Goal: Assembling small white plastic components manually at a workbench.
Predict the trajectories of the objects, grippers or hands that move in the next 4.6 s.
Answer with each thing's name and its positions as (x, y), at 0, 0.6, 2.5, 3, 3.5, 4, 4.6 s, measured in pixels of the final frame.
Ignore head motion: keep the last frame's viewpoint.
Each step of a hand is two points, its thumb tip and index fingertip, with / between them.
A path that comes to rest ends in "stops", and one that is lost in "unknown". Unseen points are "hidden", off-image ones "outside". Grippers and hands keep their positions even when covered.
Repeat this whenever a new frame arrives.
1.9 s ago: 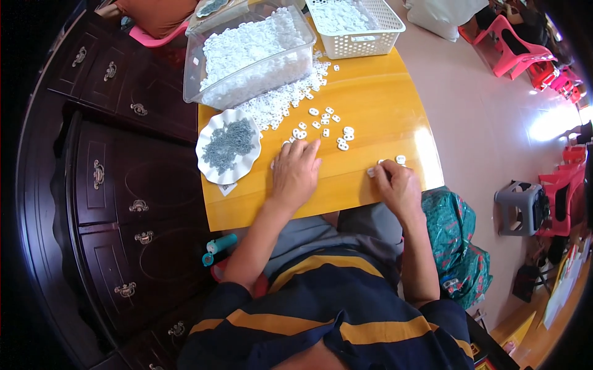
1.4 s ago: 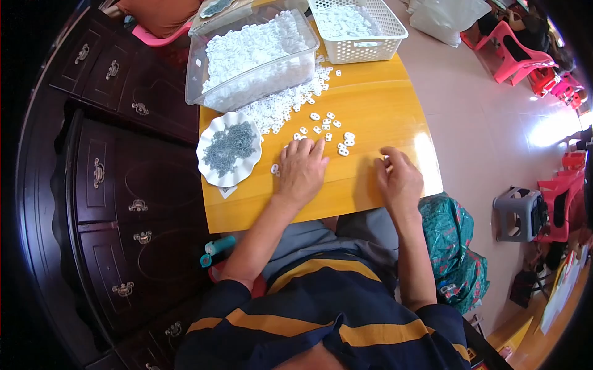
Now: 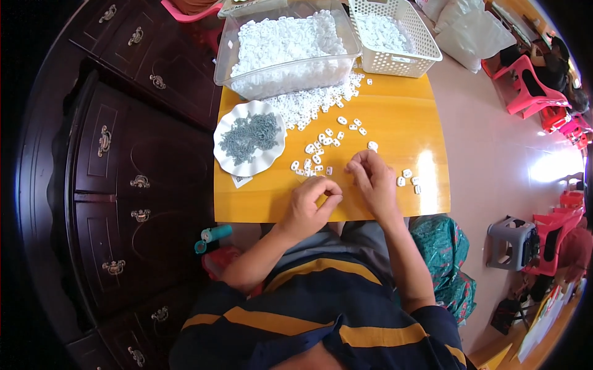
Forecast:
white oval cord lock shell: (342, 120) (342, 120) (342, 120) (342, 120) (342, 120) (342, 120) (379, 188)
small white cord lock insert: hidden (344, 190) (349, 188) (348, 188) (348, 188) (365, 183) (389, 172)
left hand: (338, 196)/(336, 193) (331, 190)/(331, 187) (339, 190)/(340, 179) (339, 189)/(341, 178) (342, 187)/(344, 174) (333, 125)/(336, 116) (368, 188)/(375, 181)
right hand: (350, 163)/(355, 166) (348, 190)/(345, 185) (354, 187)/(351, 187) (352, 187)/(350, 187) (353, 186)/(351, 186) (371, 182)/(370, 181) (393, 172)/(391, 170)

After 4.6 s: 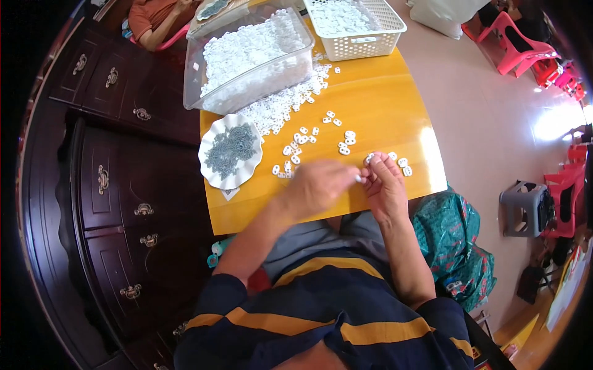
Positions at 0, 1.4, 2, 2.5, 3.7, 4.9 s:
white oval cord lock shell: (359, 178) (331, 176) (333, 177) (334, 178) stops
small white cord lock insert: (370, 158) (344, 176) (344, 178) (344, 180) (339, 181) hidden
left hand: (348, 180)/(355, 172) (328, 179)/(332, 169) (329, 180)/(333, 170) (330, 181)/(334, 171) (334, 182)/(338, 171) (342, 185)/(342, 169)
right hand: (374, 158)/(371, 156) (348, 176)/(347, 173) (348, 177)/(347, 176) (348, 178)/(348, 177) (342, 180)/(337, 179) (346, 173)/(335, 186)

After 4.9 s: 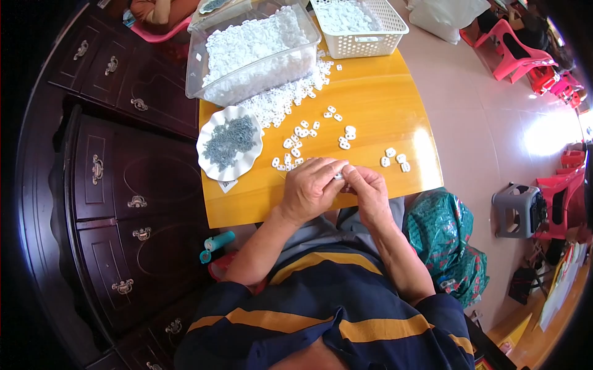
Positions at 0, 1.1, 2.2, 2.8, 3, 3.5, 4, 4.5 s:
white oval cord lock shell: (339, 175) hidden (380, 159) stops
small white cord lock insert: (313, 133) (313, 133) hidden hidden hidden (319, 182) (317, 179) (322, 177)
left hand: (343, 178)/(344, 162) (314, 152)/(312, 134) (330, 200)/(327, 179) (328, 215)/(330, 207) (328, 214)/(329, 209) (311, 188)/(310, 187) (310, 175)/(311, 174) (313, 174)/(313, 176)
right hand: (347, 167)/(336, 180) (341, 139)/(346, 137) (318, 136)/(319, 134) (319, 139)/(323, 135) (325, 145)/(327, 140) (326, 175)/(324, 177) stops

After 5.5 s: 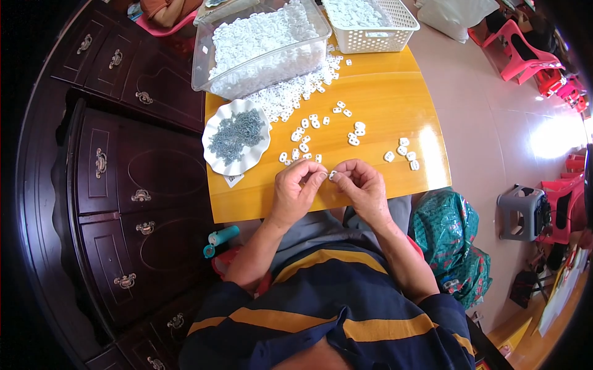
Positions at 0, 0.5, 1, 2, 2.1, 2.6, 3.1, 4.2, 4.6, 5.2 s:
small white cord lock insert: (333, 175) (331, 175) (327, 175) (342, 162) (341, 164) (342, 164) (334, 168) (333, 171) (332, 170) hidden
white oval cord lock shell: (304, 147) (304, 147) (304, 147) (304, 147) (304, 147) (305, 148) (307, 154) (322, 169) (326, 170) (329, 172)
left hand: (323, 172)/(322, 173) (322, 173)/(321, 173) (322, 173)/(320, 174) (298, 146)/(301, 135) (300, 148)/(305, 138) (305, 149)/(303, 145) (307, 157)/(309, 149) (320, 173)/(323, 161) (322, 173)/(327, 161) (332, 182)/(336, 165)
right hand: (335, 175)/(334, 173) (334, 176)/(333, 175) (330, 176)/(331, 175) (344, 161)/(344, 159) (345, 163)/(344, 161) (345, 163)/(345, 162) (338, 167)/(338, 164) (335, 170)/(335, 168) (335, 170)/(334, 169) (335, 171)/(329, 175)

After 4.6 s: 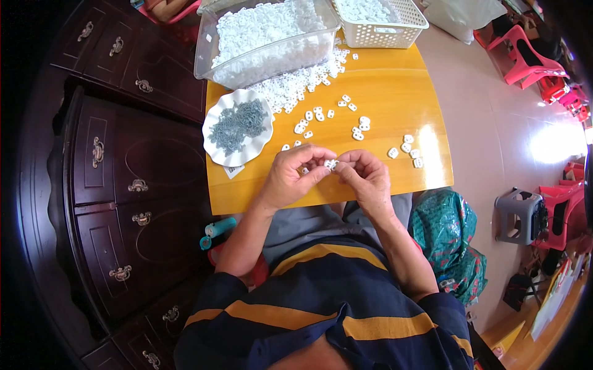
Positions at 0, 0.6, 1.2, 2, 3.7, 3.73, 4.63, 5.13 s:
white oval cord lock shell: (330, 164) (333, 166) (332, 168) (350, 166) (387, 158) stops
left hand: (326, 167)/(331, 155) (335, 177)/(341, 160) (335, 174)/(336, 156) (300, 156)/(297, 142) (251, 131)/(253, 127) (251, 131)/(253, 126) (327, 127)/(329, 123) (313, 132)/(316, 124)
right hand: (339, 165)/(338, 163) (339, 165)/(332, 169) (342, 162)/(331, 168) (359, 162)/(356, 166) (342, 165)/(342, 145) (342, 166)/(341, 146) (350, 167)/(353, 146) (352, 167)/(355, 148)

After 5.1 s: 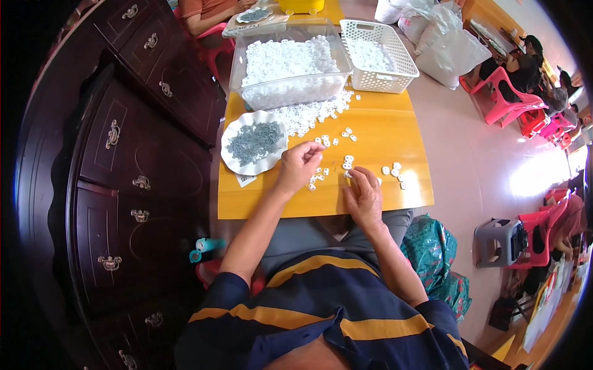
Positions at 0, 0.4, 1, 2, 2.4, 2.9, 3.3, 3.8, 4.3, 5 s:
small white cord lock insert: (347, 175) (347, 175) (338, 169) hidden hidden hidden (335, 190) (339, 199) (343, 189) (345, 188)
left hand: (319, 155)/(321, 149) (313, 179)/(315, 172) (326, 189)/(329, 179) (331, 180)/(335, 173) (328, 180)/(330, 177) (331, 192)/(334, 188) (330, 188)/(333, 176) (332, 192)/(335, 187) (335, 191)/(335, 188) (331, 187)/(329, 190)
right hand: (349, 188)/(353, 171) (343, 180)/(346, 170) (341, 180)/(342, 172) (341, 182)/(344, 180) (343, 183)/(345, 178) (337, 191)/(340, 189) (337, 192)/(332, 194) (338, 196)/(335, 201) (342, 187)/(337, 192) (342, 194)/(339, 192)

